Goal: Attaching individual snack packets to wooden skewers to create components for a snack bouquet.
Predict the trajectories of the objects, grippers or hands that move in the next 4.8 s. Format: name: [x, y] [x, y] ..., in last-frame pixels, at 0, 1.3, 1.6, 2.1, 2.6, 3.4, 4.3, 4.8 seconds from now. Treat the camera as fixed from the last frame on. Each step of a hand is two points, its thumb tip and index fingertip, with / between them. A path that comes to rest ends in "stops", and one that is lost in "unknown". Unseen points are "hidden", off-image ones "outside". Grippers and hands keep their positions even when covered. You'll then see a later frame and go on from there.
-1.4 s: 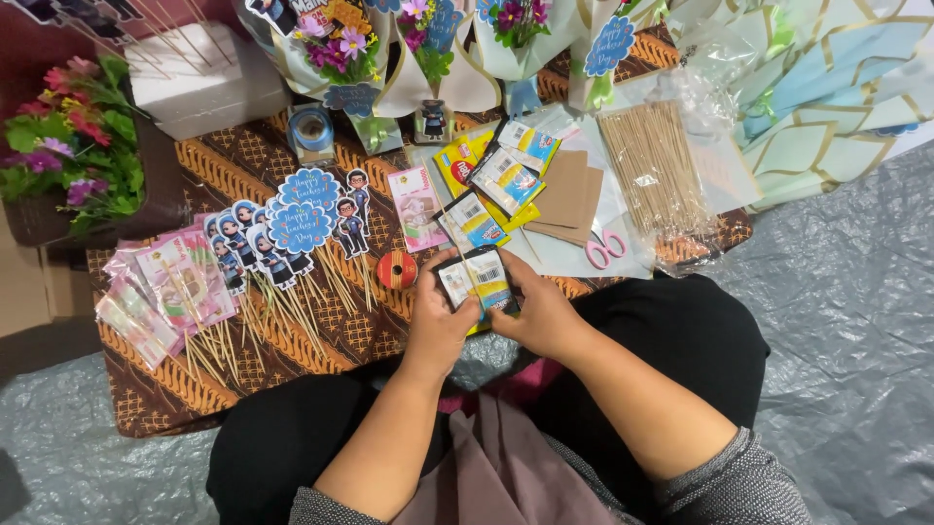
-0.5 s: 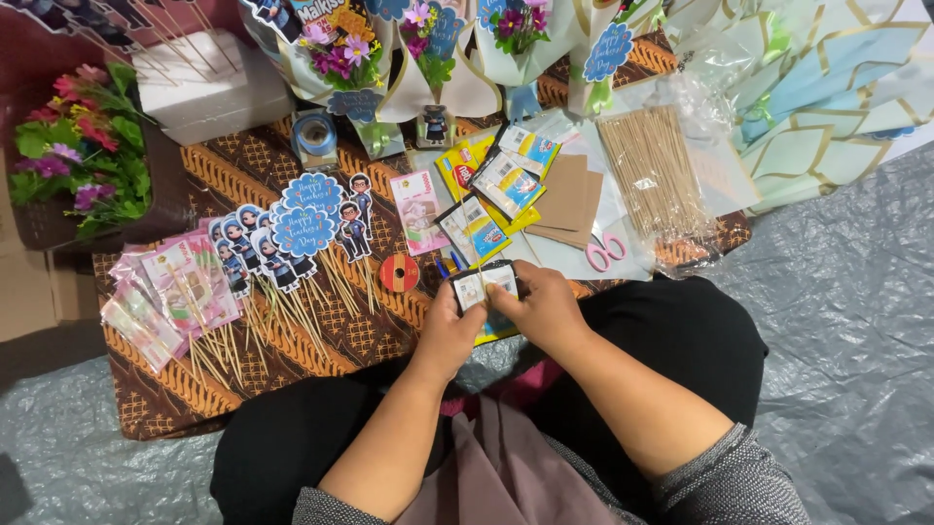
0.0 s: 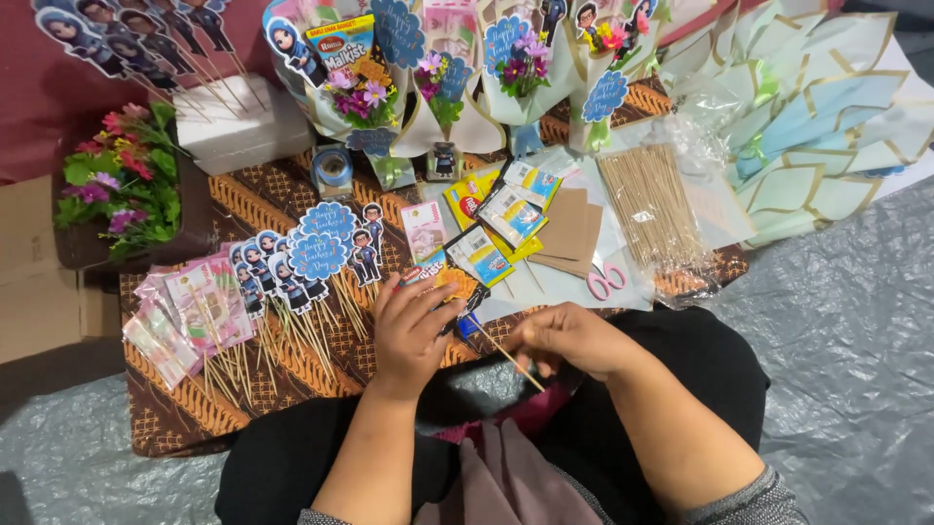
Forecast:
Malkist snack packet on a skewer: [447, 286] [437, 252] [516, 218] [461, 213] stops
Malkist snack packet: [479, 255] [479, 255] [479, 255] [479, 255] [480, 283] [407, 329] [543, 337] [582, 346]
left hand: [454, 315]/[465, 302] [444, 307]/[418, 274] [431, 310]/[426, 287] [429, 311]/[429, 290] [435, 309]/[433, 291] [461, 323]/[455, 304] [488, 354]/[488, 331] [503, 350]/[504, 332]
right hand: [524, 332]/[510, 346] [511, 346]/[507, 336] [554, 311]/[552, 304] [503, 302]/[506, 296] [508, 288]/[522, 281] [506, 303]/[483, 304] [594, 293]/[601, 280] [706, 286]/[704, 285]

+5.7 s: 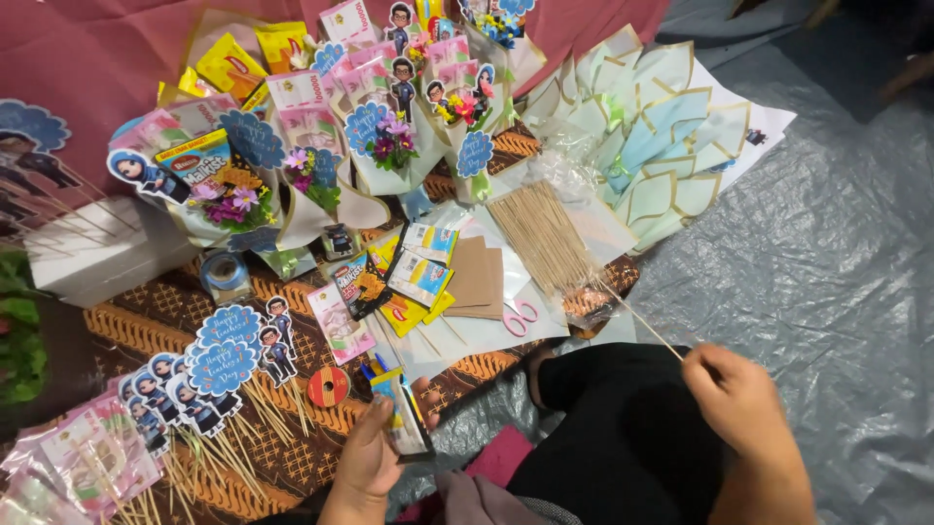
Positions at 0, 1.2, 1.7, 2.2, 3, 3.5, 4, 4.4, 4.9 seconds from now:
Malkist snack packet: [401, 414] [311, 383] [313, 384] [314, 386] [389, 400] [272, 370] [357, 355] [346, 354] [347, 353]
wooden skewer: [642, 322] [364, 398] [347, 400] [348, 408] [409, 459] [328, 404] [408, 400] [397, 395] [399, 392]
left hand: [389, 400]/[410, 378] [301, 407]/[301, 385] [321, 403]/[308, 387] [323, 404]/[306, 386] [400, 424]/[384, 395] [274, 381]/[264, 363] [356, 365]/[349, 349] [349, 354]/[340, 353] [352, 355]/[342, 353]
right hand: [694, 369]/[687, 372] [395, 430]/[382, 417] [388, 442]/[376, 426] [382, 451]/[377, 436] [391, 397]/[385, 384] [392, 408]/[402, 373] [384, 402]/[388, 389] [399, 393]/[403, 402] [397, 405]/[403, 416]

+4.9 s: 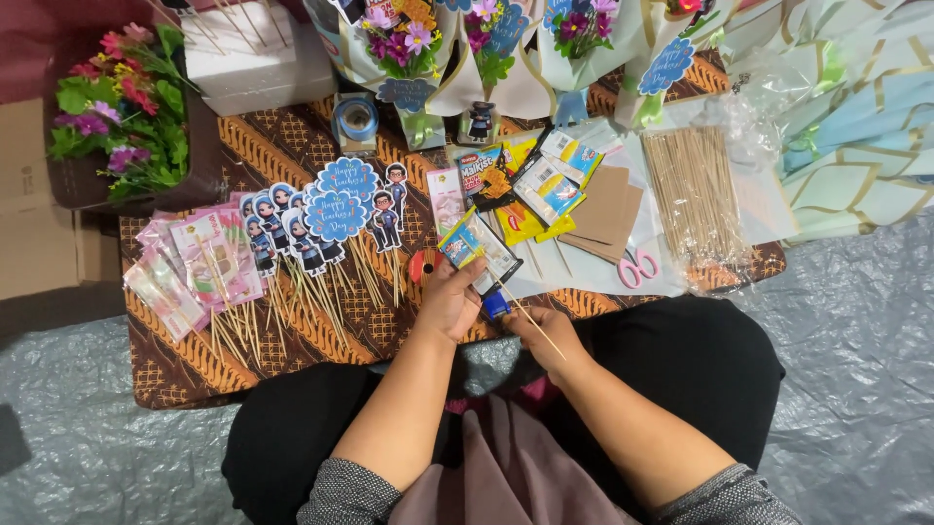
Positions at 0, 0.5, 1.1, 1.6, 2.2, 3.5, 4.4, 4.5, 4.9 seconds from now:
Malkist snack packet: [479, 252] [482, 252] [483, 252] [505, 281] [528, 296] [511, 284] stops
wooden skewer: [522, 311] [527, 307] [528, 307] [516, 344] [528, 361] [522, 349] stops
left hand: [486, 257]/[474, 250] [491, 255]/[479, 249] [484, 262]/[476, 250] [515, 306]/[501, 273] [538, 333]/[525, 290] [529, 321]/[512, 285] stops
right hand: [505, 319]/[507, 331] [512, 321]/[511, 330] [507, 322]/[512, 336] [567, 264]/[572, 225] [533, 290]/[547, 216] [527, 296]/[518, 298] [525, 298]/[514, 299] [526, 296]/[515, 293] [519, 302]/[509, 288]

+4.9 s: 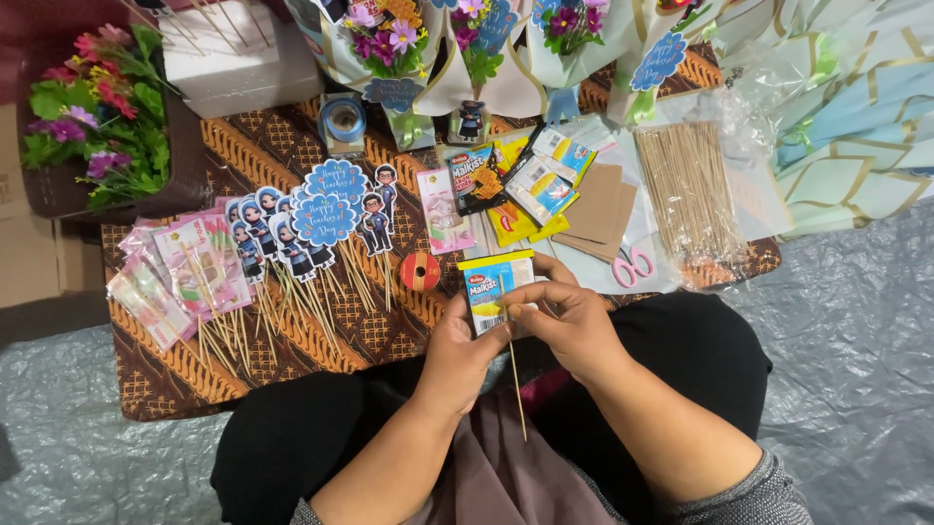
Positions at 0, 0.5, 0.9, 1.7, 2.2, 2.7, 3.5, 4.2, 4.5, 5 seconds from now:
right hand: [510, 311]/[500, 297] [503, 308]/[499, 296] [505, 305]/[501, 293] [509, 306]/[512, 291] [513, 307]/[515, 289] [518, 298]/[520, 293] [514, 300]/[519, 298] stops

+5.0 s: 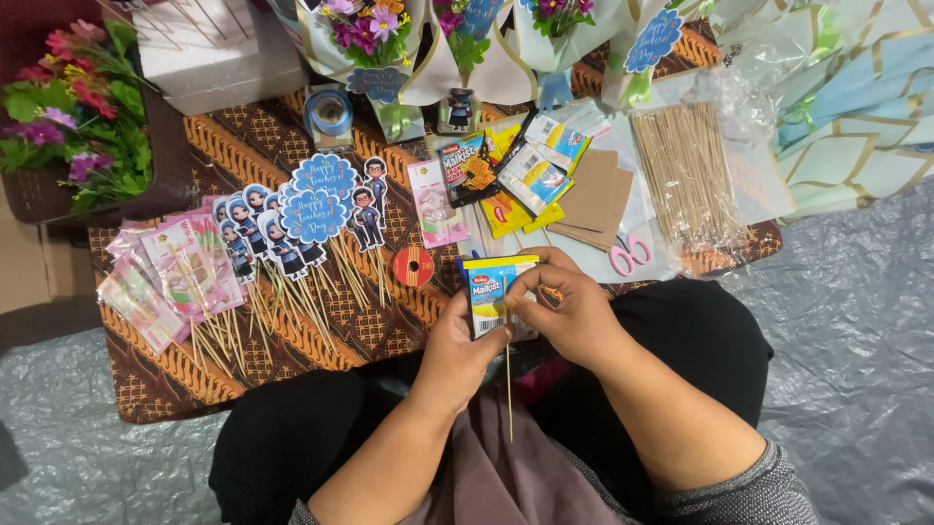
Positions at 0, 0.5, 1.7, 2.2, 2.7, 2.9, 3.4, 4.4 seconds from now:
left hand: [513, 335]/[502, 296] [512, 335]/[499, 291] [511, 337]/[500, 296] [513, 332]/[498, 292] [506, 319]/[493, 289] [506, 319]/[493, 289] [510, 329]/[498, 293] [502, 316]/[492, 289]

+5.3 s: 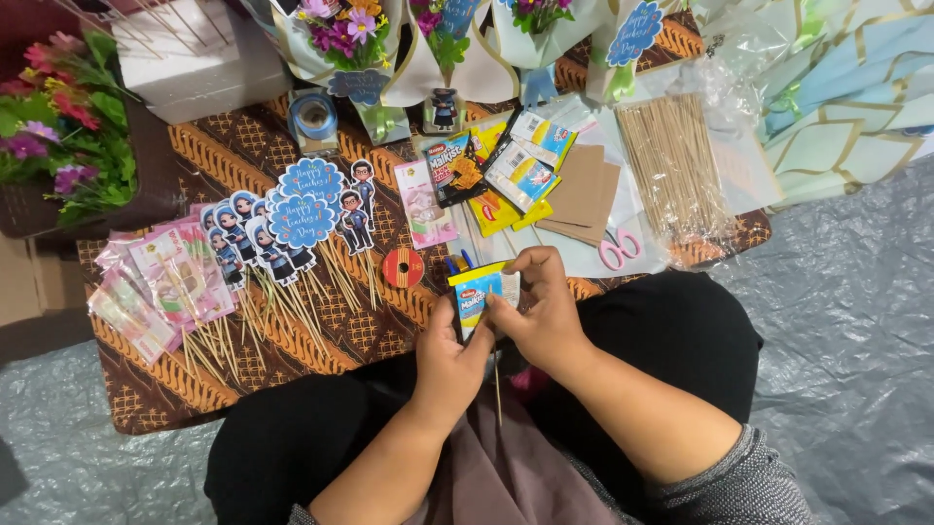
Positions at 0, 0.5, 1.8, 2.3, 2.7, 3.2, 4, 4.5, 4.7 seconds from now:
Malkist snack packet: [485, 300] [479, 305] [464, 301] [469, 284] [465, 303] [456, 255] [471, 255] [469, 256] [465, 264]
wooden skewer: [496, 365] [491, 361] [491, 357] [508, 287] [515, 255] [419, 203] [436, 205] stops
left hand: [491, 324]/[481, 299] [487, 318]/[476, 291] [466, 310]/[459, 291] [446, 298]/[442, 278] [466, 310]/[454, 293] [450, 265]/[447, 246] [466, 264]/[456, 246] stops
right hand: [493, 302]/[515, 276] [490, 301]/[504, 268] [475, 323]/[486, 238] [518, 291]/[517, 273] [530, 278]/[535, 251] [470, 317]/[490, 305] [491, 320]/[487, 324] [486, 328]/[486, 333] [502, 353]/[505, 348]

